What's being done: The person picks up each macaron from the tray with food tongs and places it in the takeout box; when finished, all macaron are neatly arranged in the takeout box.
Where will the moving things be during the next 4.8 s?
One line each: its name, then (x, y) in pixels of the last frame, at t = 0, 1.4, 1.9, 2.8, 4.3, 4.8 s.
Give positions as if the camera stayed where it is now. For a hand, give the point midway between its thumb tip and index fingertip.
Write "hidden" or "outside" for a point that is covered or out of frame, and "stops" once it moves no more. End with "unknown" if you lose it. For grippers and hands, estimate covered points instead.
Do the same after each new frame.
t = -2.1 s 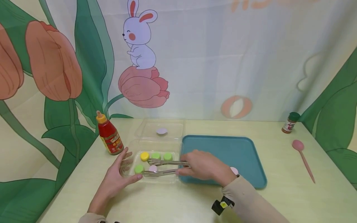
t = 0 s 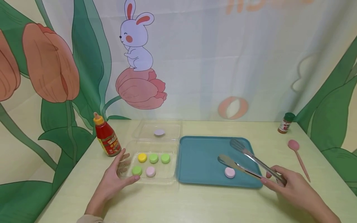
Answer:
metal food tongs: (254, 165) (257, 178) (255, 174) (214, 160) (184, 164) (184, 164)
pink macaron: (230, 172) (230, 168) (227, 163) (187, 153) (163, 168) (163, 170)
right hand: (257, 173) (261, 184) (259, 180) (225, 166) (190, 165) (188, 165)

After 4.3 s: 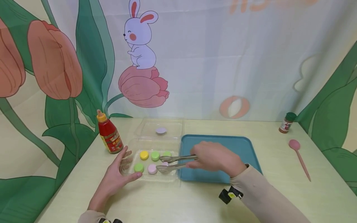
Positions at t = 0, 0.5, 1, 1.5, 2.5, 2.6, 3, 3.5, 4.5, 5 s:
metal food tongs: (186, 162) (186, 162) (186, 162) (192, 144) (246, 125) (254, 126) (276, 136) (279, 149) (275, 160) (276, 161)
right hand: (192, 163) (190, 163) (192, 163) (200, 153) (243, 135) (249, 135) (268, 143) (271, 154) (272, 160) (271, 162)

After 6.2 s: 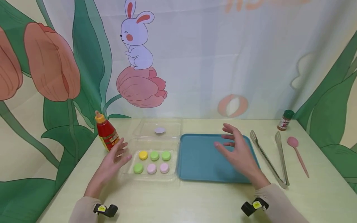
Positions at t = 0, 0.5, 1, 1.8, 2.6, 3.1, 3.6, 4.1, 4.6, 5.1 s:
left hand: (132, 142) (136, 136) (138, 136) (135, 135) (132, 137) (133, 140) (133, 139) (131, 139) (122, 151) (125, 157)
right hand: (216, 132) (189, 133) (183, 134) (180, 136) (181, 138) (179, 141) (178, 153) (176, 157) stops

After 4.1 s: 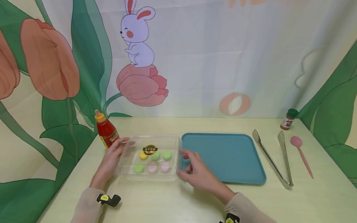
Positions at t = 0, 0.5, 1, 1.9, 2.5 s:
left hand: (132, 139) (123, 151) (126, 157) stops

